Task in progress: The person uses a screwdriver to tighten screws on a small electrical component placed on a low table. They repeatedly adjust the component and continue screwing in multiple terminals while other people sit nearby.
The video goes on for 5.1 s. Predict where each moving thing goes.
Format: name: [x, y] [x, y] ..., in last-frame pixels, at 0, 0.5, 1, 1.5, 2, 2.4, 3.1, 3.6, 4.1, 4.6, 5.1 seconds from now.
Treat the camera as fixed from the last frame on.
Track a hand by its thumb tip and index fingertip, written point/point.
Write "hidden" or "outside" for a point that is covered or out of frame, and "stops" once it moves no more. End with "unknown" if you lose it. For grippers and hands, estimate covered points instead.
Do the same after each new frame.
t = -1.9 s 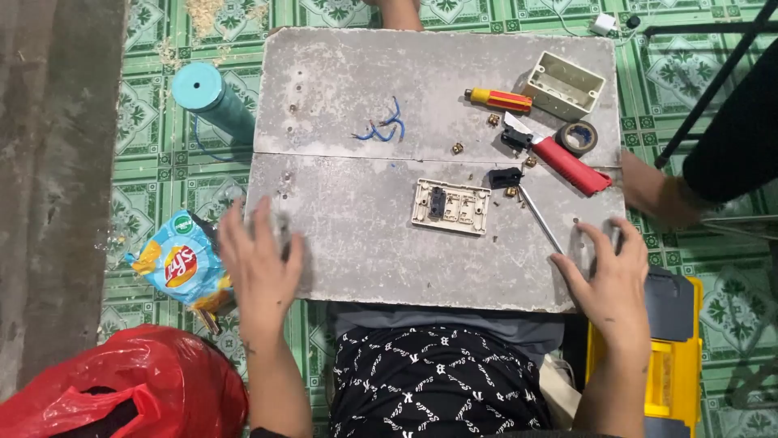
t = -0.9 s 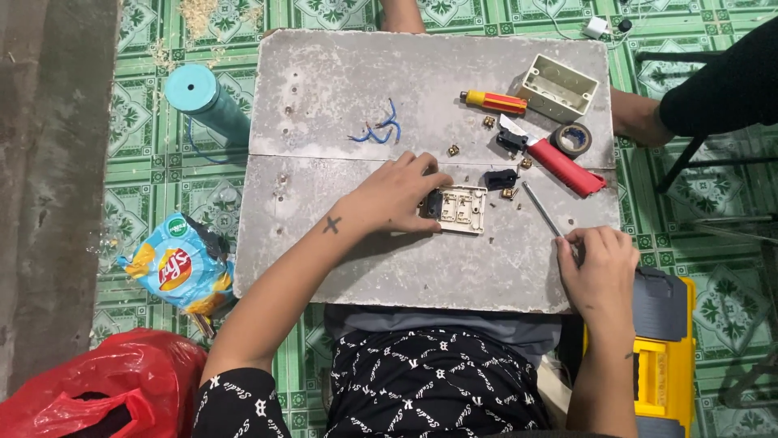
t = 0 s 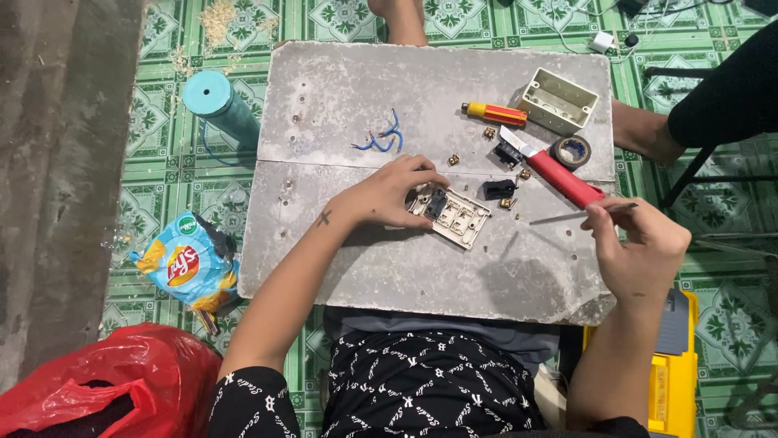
cream switch plate: [451, 215] [456, 222] [429, 221] stops
metal screwdriver shaft: [581, 214] [575, 200] [571, 205] [572, 210] [567, 211] [569, 213] [564, 216] [559, 215] stops
black switch module: [498, 189] [498, 189] [498, 189] [503, 190] [505, 152] [501, 160] stops
left hand: [426, 228]/[445, 185] [451, 253]/[474, 211] [472, 265]/[479, 243] [490, 233]/[497, 222] [491, 180]/[507, 175] [504, 220]/[506, 219] [440, 187]/[439, 188] [442, 182]/[441, 183] [434, 188]/[435, 187] [440, 200]/[437, 182] [454, 173]/[448, 166]
right hand: [590, 205]/[598, 205] [592, 189]/[593, 190] [586, 196]/[586, 196] [586, 203]/[585, 203] stops

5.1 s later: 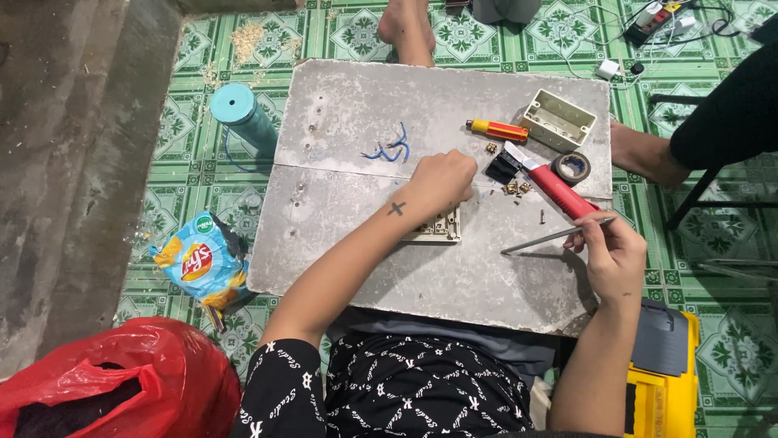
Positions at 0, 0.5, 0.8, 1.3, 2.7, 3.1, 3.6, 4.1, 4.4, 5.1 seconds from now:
cream switch plate: [430, 225] [430, 225] [430, 225] [436, 221] [490, 242] stops
metal screwdriver shaft: [557, 236] [563, 238] [560, 239] [557, 240] [497, 200] [501, 200] [498, 203] stops
left hand: [461, 190]/[456, 183] [535, 231]/[546, 219] [513, 222]/[525, 206] [430, 227]/[431, 207] [466, 248]/[486, 200] [465, 250]/[477, 214] stops
right hand: [587, 222]/[579, 223] [596, 218]/[586, 226] [591, 220]/[580, 226] [586, 216]/[570, 229] [500, 182]/[498, 186] [510, 178]/[506, 183] [507, 179]/[503, 183] [503, 173]/[496, 183] [507, 182]/[487, 187] [494, 204]/[507, 196]

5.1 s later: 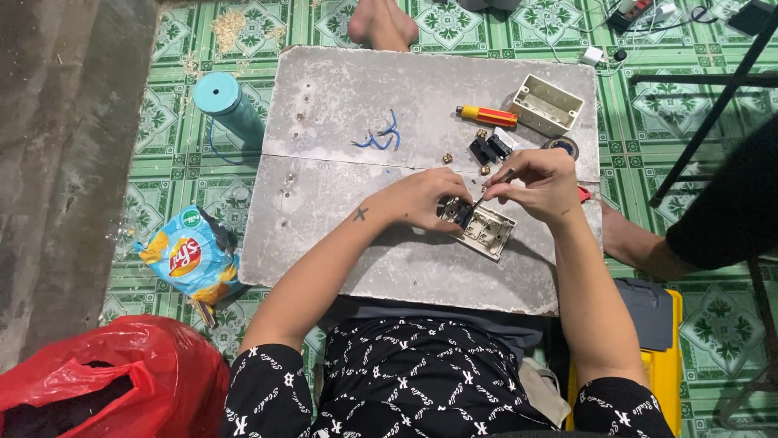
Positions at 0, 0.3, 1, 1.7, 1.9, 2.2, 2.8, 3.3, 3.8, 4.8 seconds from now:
metal screwdriver shaft: [485, 195] [482, 191] [483, 196] [485, 192] [484, 193] [486, 196] [488, 192] [496, 186] stops
right hand: [483, 191]/[495, 184] [482, 179]/[481, 182] [481, 191]/[488, 184] [487, 181]/[489, 186] [481, 190]/[486, 189] [480, 193]/[491, 185] [484, 195]/[492, 180] [501, 182]/[491, 183] [501, 191]/[500, 188] [490, 201]/[504, 185]

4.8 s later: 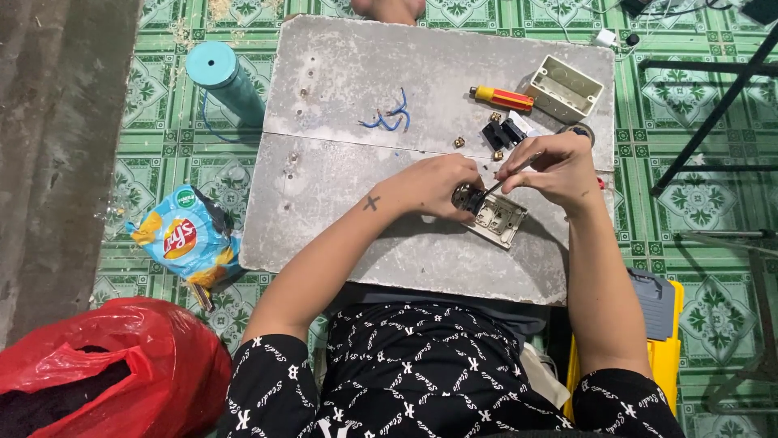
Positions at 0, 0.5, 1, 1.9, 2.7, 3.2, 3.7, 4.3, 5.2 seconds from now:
metal screwdriver shaft: [509, 176] [509, 173] [512, 167] [515, 160] [512, 165] stops
right hand: [499, 188]/[514, 172] [499, 181]/[513, 165] [507, 170]/[498, 168] [521, 154]/[506, 142] [502, 171]/[507, 167] [498, 174]/[508, 166] [518, 162]/[506, 166] [510, 170]/[509, 170] [503, 171]/[510, 169]

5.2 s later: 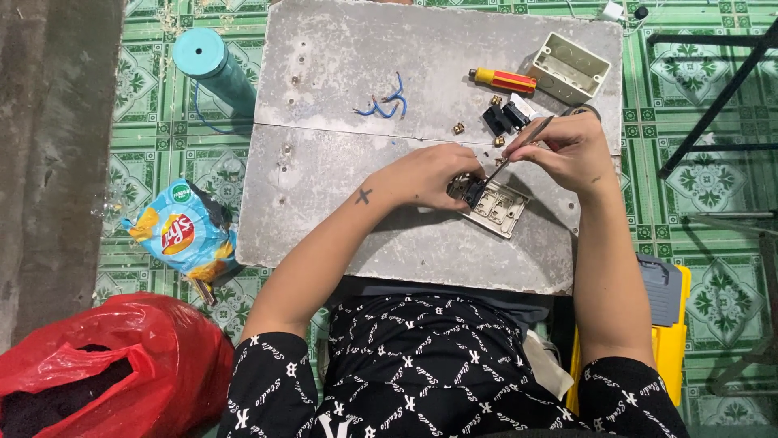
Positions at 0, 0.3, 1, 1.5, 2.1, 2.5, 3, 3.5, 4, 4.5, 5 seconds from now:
cream switch plate: [492, 206] [492, 205] [493, 205] [493, 205] [489, 199] [488, 191] [484, 195] stops
metal screwdriver shaft: [518, 150] [518, 149] [519, 149] [517, 152] [523, 135] [525, 122] [512, 132] [507, 135] stops
left hand: [460, 209]/[477, 174] [461, 208]/[476, 175] [464, 209]/[476, 176] [461, 211]/[477, 174] [464, 204]/[472, 170] [462, 200]/[467, 162] [460, 207]/[469, 168] stops
right hand: [504, 155]/[512, 152] [503, 153]/[510, 151] [516, 150]/[506, 152] [506, 159]/[509, 156] [514, 133]/[516, 132] [517, 118]/[515, 119] [506, 128]/[503, 127] [501, 133]/[499, 135] stops

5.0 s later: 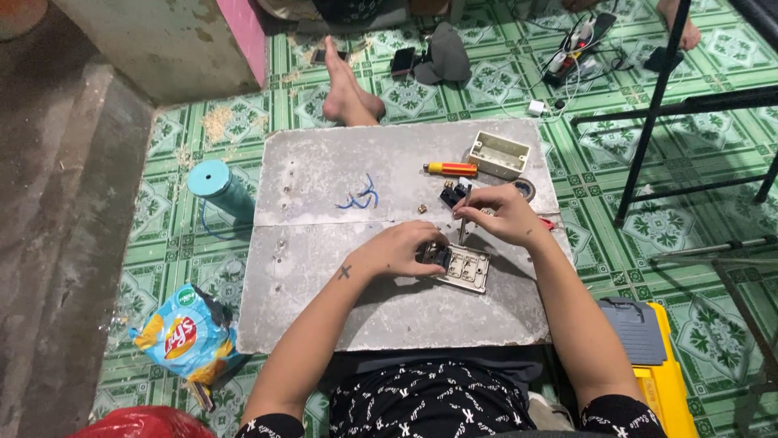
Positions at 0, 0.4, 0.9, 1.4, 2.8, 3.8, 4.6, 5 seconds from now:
metal screwdriver shaft: [464, 217] [467, 216] [466, 224] [460, 228] stops
right hand: [461, 213]/[463, 216] [464, 212]/[462, 213] [466, 214]/[461, 216] [460, 217]/[454, 219] [457, 235]/[460, 237] [459, 235]/[460, 237] [463, 230]/[462, 232] [461, 234]/[463, 232]

